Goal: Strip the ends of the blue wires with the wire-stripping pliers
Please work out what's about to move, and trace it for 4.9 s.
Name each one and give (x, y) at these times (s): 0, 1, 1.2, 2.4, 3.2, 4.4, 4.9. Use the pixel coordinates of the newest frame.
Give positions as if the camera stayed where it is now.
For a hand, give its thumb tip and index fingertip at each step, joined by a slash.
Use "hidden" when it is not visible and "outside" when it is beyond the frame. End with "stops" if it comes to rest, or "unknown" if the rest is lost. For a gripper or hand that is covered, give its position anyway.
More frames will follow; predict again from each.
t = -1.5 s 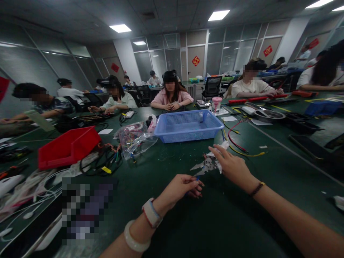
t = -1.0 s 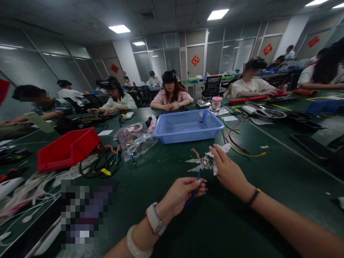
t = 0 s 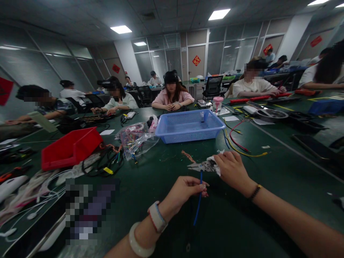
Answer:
blue wire with ring terminal: (200, 199) (194, 194) (194, 194) (198, 199) (204, 204) stops
left hand: (209, 187)/(209, 186) (206, 183)/(209, 186) (206, 183)/(208, 187) (207, 186)/(208, 186) (210, 191)/(211, 190) (209, 194)/(213, 195) (210, 196)/(213, 197)
right hand: (220, 165)/(214, 161) (226, 165)/(210, 152) (226, 165)/(210, 152) (224, 166)/(211, 155) (223, 166)/(211, 158) (220, 166)/(210, 158) (220, 165)/(213, 160)

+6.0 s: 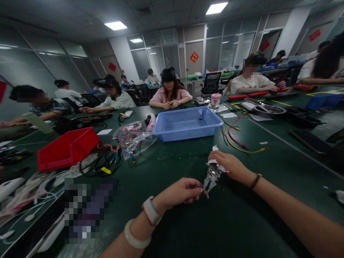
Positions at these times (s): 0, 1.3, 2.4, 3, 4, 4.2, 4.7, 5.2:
blue wire with ring terminal: (201, 190) (201, 197) (203, 197) (198, 197) (199, 199) stops
wire-stripping pliers wrapped in white tissue: (214, 171) (209, 165) (207, 166) (213, 165) (212, 166) stops
left hand: (205, 191)/(208, 196) (206, 187)/(207, 187) (208, 188)/(206, 189) (206, 189)/(207, 190) (206, 191)/(209, 194) stops
right hand: (217, 164)/(209, 161) (223, 165)/(209, 156) (218, 165)/(207, 158) (221, 158)/(214, 154) (220, 164)/(208, 156) (220, 165)/(208, 157) (219, 165)/(208, 158) (216, 163)/(211, 159)

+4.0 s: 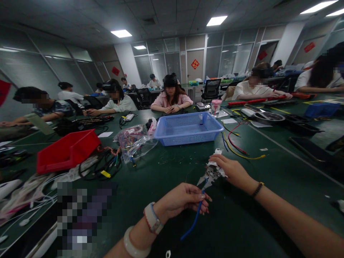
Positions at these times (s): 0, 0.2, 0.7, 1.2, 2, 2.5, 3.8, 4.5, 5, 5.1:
blue wire with ring terminal: (200, 206) (199, 206) (199, 207) (200, 206) (199, 207) (198, 206) (200, 209) (195, 193) (192, 193) (191, 191)
wire-stripping pliers wrapped in white tissue: (213, 172) (212, 172) (213, 173) (214, 174) (213, 173) (213, 173) (225, 157) (218, 115) (223, 117) (222, 115)
left hand: (207, 198)/(210, 200) (207, 198)/(210, 200) (207, 198)/(210, 200) (207, 199)/(210, 201) (207, 199)/(210, 201) (207, 198)/(208, 198) (209, 203)/(208, 204) (201, 189)/(203, 191) (196, 180)/(199, 184) (194, 178)/(197, 182)
right hand: (221, 170)/(209, 162) (221, 171)/(209, 162) (220, 171)/(209, 164) (217, 169)/(212, 165) (218, 170)/(210, 165) (219, 171)/(210, 165) (232, 156)/(226, 152) (225, 113)/(222, 111) (227, 108)/(225, 110) (229, 109)/(227, 110)

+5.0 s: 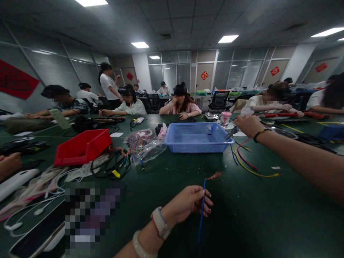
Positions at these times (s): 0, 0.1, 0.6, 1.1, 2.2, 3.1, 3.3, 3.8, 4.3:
blue wire with ring terminal: (203, 204) (201, 201) (196, 201) (201, 204) (209, 213) (203, 196) (202, 196) (200, 187) (207, 195)
wire-stripping pliers wrapped in white tissue: (235, 130) (234, 128) (250, 164) (236, 182) (230, 186) (241, 200) (237, 202) (234, 203) (238, 200)
left hand: (208, 191)/(209, 195) (206, 188)/(207, 192) (204, 187)/(205, 188) (207, 188)/(206, 193) (212, 192)/(211, 198) (210, 190)/(214, 195) (208, 190)/(213, 194) (206, 187)/(212, 190) (210, 197)/(216, 200)
right hand: (239, 121)/(237, 123) (242, 123)/(239, 124) (260, 167)/(252, 162) (250, 192)/(238, 185) (242, 195)/(232, 191) (245, 228)/(250, 231) (247, 233)/(250, 249) (235, 225)/(237, 235) (241, 222)/(243, 220)

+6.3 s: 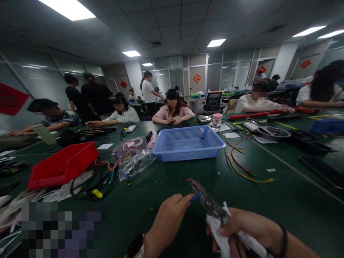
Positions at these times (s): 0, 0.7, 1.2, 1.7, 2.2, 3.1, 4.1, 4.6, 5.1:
blue wire with ring terminal: (191, 200) (185, 198) (184, 199) (189, 204) (193, 209) stops
wire-stripping pliers wrapped in white tissue: (214, 209) (231, 190) (225, 189) (216, 195) (215, 200) stops
left hand: (187, 203)/(194, 197) (182, 203)/(187, 200) (181, 202)/(184, 205) (186, 208)/(189, 213) (191, 211)/(190, 222) (190, 211)/(193, 219) stops
right hand: (219, 232)/(210, 234) (227, 207)/(212, 201) (227, 196)/(215, 181) (229, 196)/(214, 177) (230, 202)/(211, 178) (230, 203)/(212, 179) (229, 204)/(210, 180) (229, 203)/(210, 180) (228, 204)/(210, 183)

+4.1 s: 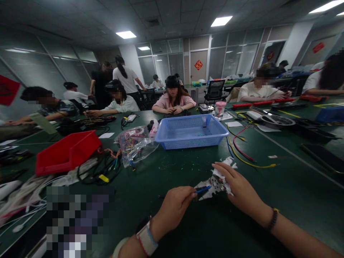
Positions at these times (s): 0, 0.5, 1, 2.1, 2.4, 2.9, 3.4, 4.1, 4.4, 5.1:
right hand: (230, 187)/(213, 166) (230, 186)/(212, 166) (229, 187)/(212, 169) (232, 183)/(215, 167) (230, 184)/(215, 169) (230, 185)/(214, 170) (229, 187)/(212, 169) (226, 186)/(211, 170) (227, 187)/(210, 170) (225, 186)/(212, 174)

